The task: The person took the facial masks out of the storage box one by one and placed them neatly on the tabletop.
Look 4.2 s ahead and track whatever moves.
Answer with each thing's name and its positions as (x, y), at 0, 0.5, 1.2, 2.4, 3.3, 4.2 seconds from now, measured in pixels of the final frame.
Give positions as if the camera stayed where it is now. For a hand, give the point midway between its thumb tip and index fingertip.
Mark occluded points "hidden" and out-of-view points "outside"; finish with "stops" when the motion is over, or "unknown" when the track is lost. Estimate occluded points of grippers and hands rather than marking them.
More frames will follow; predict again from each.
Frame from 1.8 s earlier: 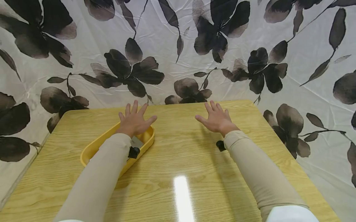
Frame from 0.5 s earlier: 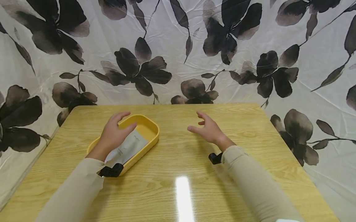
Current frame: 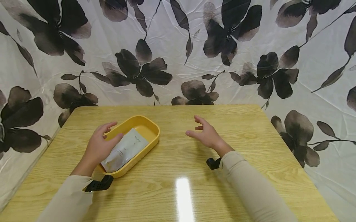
yellow plastic storage box: (124, 146) (124, 146) (125, 146) (130, 149) stops
left hand: (116, 127) (98, 136) (100, 149) (105, 156) stops
right hand: (185, 123) (182, 124) (179, 125) (159, 132) (140, 140) (137, 141)

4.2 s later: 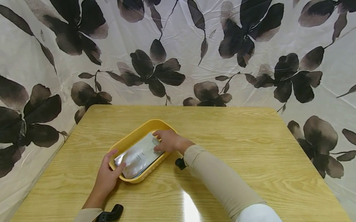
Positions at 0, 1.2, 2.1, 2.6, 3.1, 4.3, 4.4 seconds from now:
silver facial mask packet: (140, 155) (136, 152) (146, 140) (153, 132) (164, 121) (190, 115) (191, 116)
right hand: (149, 141) (138, 148) (149, 138) (156, 130) (168, 122) (191, 116) (192, 116)

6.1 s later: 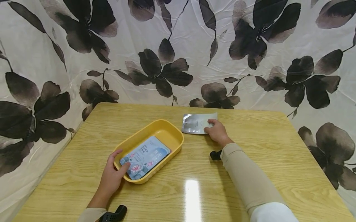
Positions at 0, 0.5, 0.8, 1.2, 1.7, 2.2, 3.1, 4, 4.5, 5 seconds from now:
blue floral facial mask packet: (145, 157) (145, 157) (145, 157) (145, 157) (145, 157) (145, 157) (143, 158) (142, 158) (140, 157) (136, 157)
right hand: (201, 124) (204, 124) (207, 124) (206, 120) (182, 121) (158, 135) (150, 145) (144, 147) (140, 151) (136, 155)

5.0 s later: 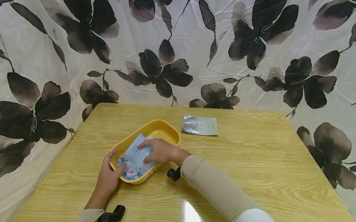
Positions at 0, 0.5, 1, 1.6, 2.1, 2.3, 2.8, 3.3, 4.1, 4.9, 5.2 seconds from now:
blue floral facial mask packet: (138, 157) (136, 154) (142, 148) (163, 133) (190, 121) (201, 119) (224, 122) (234, 127) (237, 128) (234, 126) (234, 126)
right hand: (136, 154) (137, 151) (145, 142) (167, 127) (195, 118) (206, 117) (229, 121) (239, 125) (241, 126) (237, 124) (238, 124)

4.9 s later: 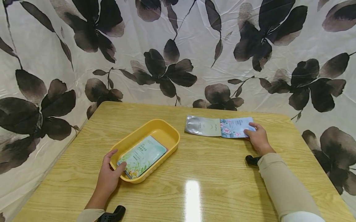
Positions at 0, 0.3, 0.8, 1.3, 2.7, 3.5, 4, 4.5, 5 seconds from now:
green floral facial mask packet: (142, 157) (142, 157) (142, 157) (142, 157) (142, 157) (139, 159) (138, 160) stops
right hand: (241, 126) (242, 126) (243, 127) (245, 125) (156, 136) (149, 144) (148, 143) (143, 145) (140, 150)

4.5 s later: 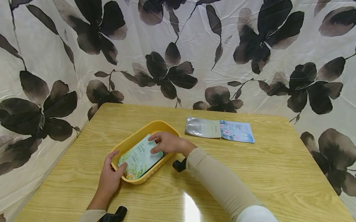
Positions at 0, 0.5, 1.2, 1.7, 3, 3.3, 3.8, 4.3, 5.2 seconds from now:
green floral facial mask packet: (141, 157) (140, 156) (141, 153) (146, 148) (171, 137) (182, 133) (203, 130) (206, 138) (203, 146)
right hand: (144, 146) (141, 151) (144, 148) (150, 143) (177, 136) (187, 133) (207, 131) (211, 138) (206, 146)

